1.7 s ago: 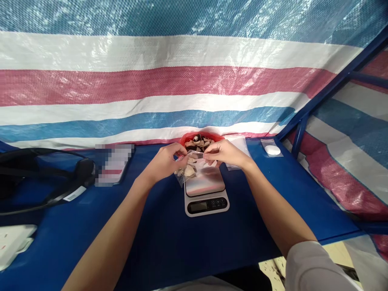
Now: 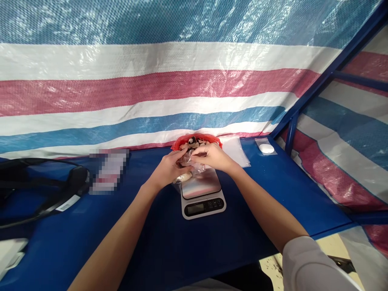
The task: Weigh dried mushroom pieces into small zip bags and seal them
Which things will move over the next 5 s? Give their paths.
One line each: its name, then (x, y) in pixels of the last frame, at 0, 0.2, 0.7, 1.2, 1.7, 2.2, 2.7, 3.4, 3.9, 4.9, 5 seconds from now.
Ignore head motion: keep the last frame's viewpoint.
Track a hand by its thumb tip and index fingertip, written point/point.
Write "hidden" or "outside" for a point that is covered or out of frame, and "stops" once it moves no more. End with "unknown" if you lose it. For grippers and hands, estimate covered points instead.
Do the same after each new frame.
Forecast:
small clear zip bag: (187, 171) (185, 169) (184, 159) (185, 146) (191, 143) (192, 142) (193, 137) (192, 138) (192, 135) (193, 131) (192, 131)
left hand: (195, 168)/(191, 148) (192, 169)/(190, 157) (183, 164)/(180, 157) (181, 149)/(177, 142) (191, 142)/(184, 137) (187, 130)/(186, 135) (192, 123)/(188, 131) (187, 127)/(184, 133) (186, 132)/(181, 136) (188, 125)/(183, 130) (187, 125)/(182, 129)
right hand: (193, 158)/(191, 162) (193, 157)/(191, 157) (200, 150)/(197, 149) (198, 135)/(196, 134) (207, 135)/(204, 136) (203, 137)/(201, 141) stops

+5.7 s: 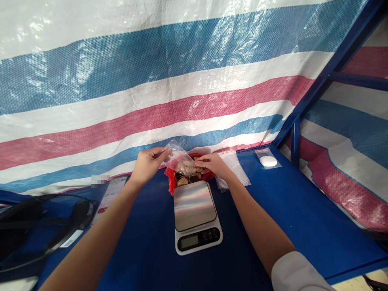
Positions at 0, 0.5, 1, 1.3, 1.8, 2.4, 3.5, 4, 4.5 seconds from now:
small clear zip bag: (179, 157) (178, 152) (176, 152) (174, 151) (168, 153) (164, 160) (183, 194) (181, 198) (173, 206)
left hand: (172, 152)/(171, 155) (170, 152)/(170, 155) (168, 150)/(168, 154) (164, 146)/(164, 152) (156, 150)/(157, 154) (154, 159)/(155, 158) (166, 188)/(169, 185) (164, 191)/(168, 183) (185, 186)/(189, 183)
right hand: (194, 163)/(193, 163) (197, 159)/(196, 160) (195, 160)/(194, 161) (193, 156)/(192, 157) (188, 153)/(187, 154) (181, 152)/(182, 153) (198, 185)/(199, 179) (196, 187)/(197, 180) (188, 189)/(186, 183)

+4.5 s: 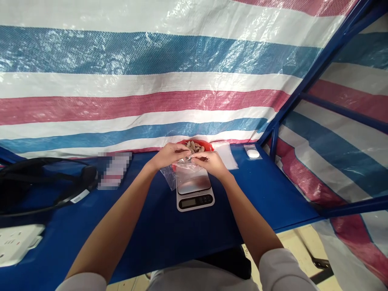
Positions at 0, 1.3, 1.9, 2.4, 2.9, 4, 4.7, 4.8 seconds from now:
small clear zip bag: (179, 171) (194, 175) (216, 168) (225, 153) (225, 153) (224, 156) stops
left hand: (192, 154)/(194, 155) (192, 158)/(190, 160) (205, 154)/(204, 156) (227, 169)/(227, 166) (233, 171)/(228, 167) (220, 169)/(218, 164) (169, 177)/(168, 167) (170, 178)/(168, 168)
right hand: (192, 160)/(190, 157) (199, 158)/(198, 159) (222, 151)/(220, 151) (227, 140)/(225, 141) (229, 145)/(225, 141) (223, 154)/(219, 150) (214, 180)/(211, 171) (214, 180)/(211, 171)

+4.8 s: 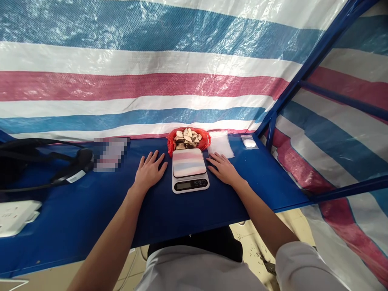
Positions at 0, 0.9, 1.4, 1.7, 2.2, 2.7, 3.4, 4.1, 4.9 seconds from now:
small clear zip bag: (220, 144) (220, 144) (220, 144) (220, 144) (220, 144) (217, 145) (215, 145) (207, 141) (185, 144)
left hand: (166, 163)/(164, 154) (166, 165)/(164, 154) (162, 155)/(159, 148) (160, 148)/(157, 142) unknown
right hand: (209, 167)/(206, 159) (209, 166)/(206, 159) (213, 159)/(209, 153) (214, 145)/(211, 140) (210, 147)/(209, 142) (211, 146)/(209, 143) (216, 142)/(213, 141) (206, 133)/(202, 134) (197, 134)/(190, 136)

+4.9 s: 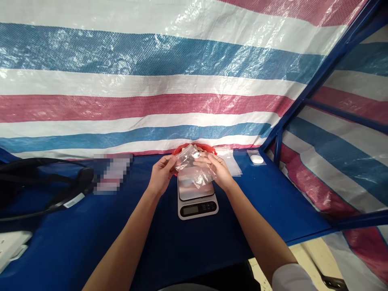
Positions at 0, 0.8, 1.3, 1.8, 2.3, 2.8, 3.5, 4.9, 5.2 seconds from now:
small clear zip bag: (195, 166) (179, 172) (177, 171) (175, 171) (176, 174) (176, 171) (181, 163) (176, 169) (175, 167)
left hand: (179, 158)/(177, 160) (174, 153)/(173, 154) (177, 151)/(177, 163) (181, 155)/(180, 163) (183, 159)/(181, 163) (175, 162)/(171, 166) (193, 172)/(177, 147) (187, 172)/(182, 150) (189, 172)/(183, 152)
right hand: (207, 154)/(199, 155) (181, 156)/(180, 156) (181, 158)/(179, 157) (183, 158)/(181, 161) (185, 160)/(184, 164) (189, 158)/(188, 160) (185, 156)/(185, 160) unknown

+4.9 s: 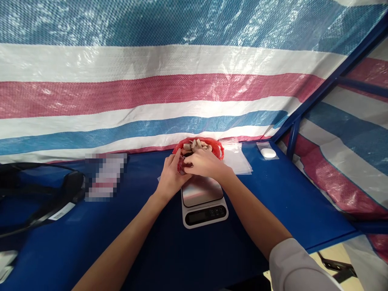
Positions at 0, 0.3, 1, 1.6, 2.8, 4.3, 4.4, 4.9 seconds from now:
small clear zip bag: (177, 171) (176, 168) (174, 166) (169, 160) (175, 165) (180, 167) stops
handful of dried mushroom pieces: hidden hidden hidden (197, 147) (197, 150) (191, 164) (191, 164) (187, 166)
left hand: (191, 171)/(183, 147) (192, 171)/(184, 149) (188, 164)/(182, 149) (183, 150)/(174, 141) (187, 161)/(183, 148) (201, 176)/(195, 151) (198, 175)/(195, 152) (196, 171)/(193, 150)

